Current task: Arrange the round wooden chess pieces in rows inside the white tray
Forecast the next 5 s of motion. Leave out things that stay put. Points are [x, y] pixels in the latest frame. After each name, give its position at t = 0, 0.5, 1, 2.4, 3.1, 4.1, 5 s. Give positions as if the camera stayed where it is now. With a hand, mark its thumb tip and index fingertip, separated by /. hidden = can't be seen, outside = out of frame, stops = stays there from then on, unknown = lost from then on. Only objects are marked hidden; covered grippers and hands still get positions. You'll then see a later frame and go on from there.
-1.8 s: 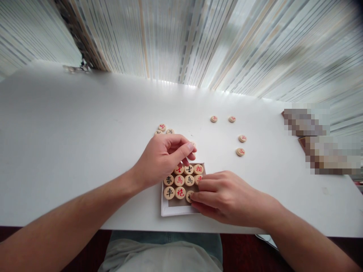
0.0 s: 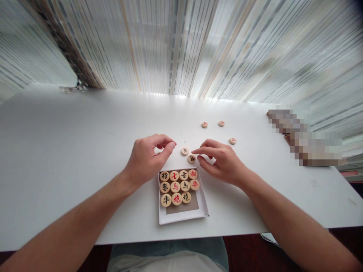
wooden chess piece with black cannon character: [192, 159] [199, 158] [199, 151] [195, 163] [197, 162] [198, 167] [200, 169]
left hand: [173, 144]/[175, 149] [175, 145]/[177, 151] [181, 152]/[184, 156] [191, 166]/[196, 167] [195, 165]/[200, 158] [199, 174]/[203, 168] [197, 176]/[200, 168]
right hand: [200, 157]/[191, 156] [197, 161]/[200, 160] [196, 155]/[195, 147] [191, 168]/[193, 169] [197, 162]/[190, 156] [196, 174]/[195, 170] [201, 185]/[196, 171]

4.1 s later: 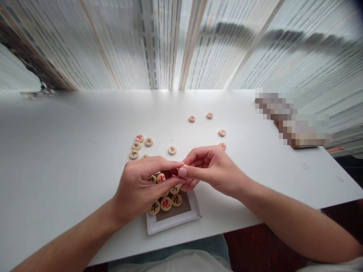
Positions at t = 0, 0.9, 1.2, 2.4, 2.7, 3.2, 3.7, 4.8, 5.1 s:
wooden chess piece with black cannon character: [181, 169] [183, 172] [183, 170] [180, 164] [178, 159] [180, 160] [180, 161] [179, 158] [178, 157]
left hand: [184, 176]/[188, 170] [183, 179]/[184, 170] [184, 179]/[188, 173] [179, 171]/[180, 158] [173, 165]/[176, 156] [175, 165]/[177, 157] [177, 169]/[177, 155] [180, 165]/[179, 153] [176, 163]/[177, 153]
right hand: [177, 179]/[180, 172] [182, 193]/[180, 174] [179, 184]/[182, 175] [179, 183]/[172, 160] [180, 165]/[172, 158] [178, 172]/[172, 154] [178, 167]/[174, 158] [181, 160]/[172, 153] [182, 158]/[174, 151]

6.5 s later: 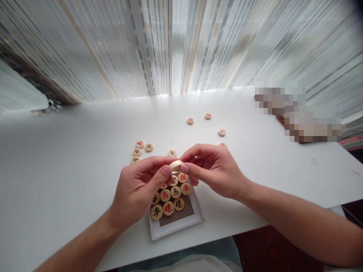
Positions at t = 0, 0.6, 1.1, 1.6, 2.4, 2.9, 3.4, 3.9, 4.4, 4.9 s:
wooden chess piece with black cannon character: [176, 165] [177, 166] [181, 173] [180, 171] [182, 175] [178, 174] [179, 174] [178, 169] [177, 169] [178, 173]
left hand: [176, 167]/[181, 163] [178, 171]/[181, 157] [184, 184]/[192, 168] [182, 178]/[184, 163] [186, 184]/[185, 169] [179, 176]/[182, 169] [181, 180]/[186, 168] [179, 175]/[182, 163] [179, 170]/[177, 167] [182, 174]/[189, 166]
right hand: [176, 178]/[181, 166] [174, 170]/[182, 177] [172, 189]/[187, 181] [174, 187]/[184, 176] [174, 179]/[185, 180] [171, 195]/[180, 179] [173, 183]/[180, 179] [174, 192]/[178, 169] [179, 177]/[176, 169] [175, 183]/[172, 169]

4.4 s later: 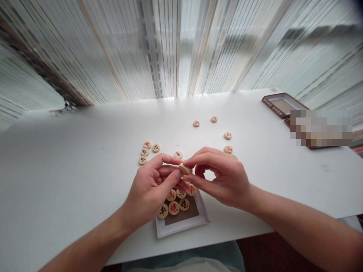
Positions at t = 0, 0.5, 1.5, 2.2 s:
wooden chess piece with black cannon character: [184, 168] [186, 173] [186, 187] hidden
left hand: [187, 170]/[185, 167] [190, 173]/[197, 167] [153, 145]/[161, 149] [157, 147]/[163, 152]
right hand: [186, 177]/[184, 169] [183, 182]/[180, 169] [189, 191]/[182, 186] [186, 212]/[187, 210]

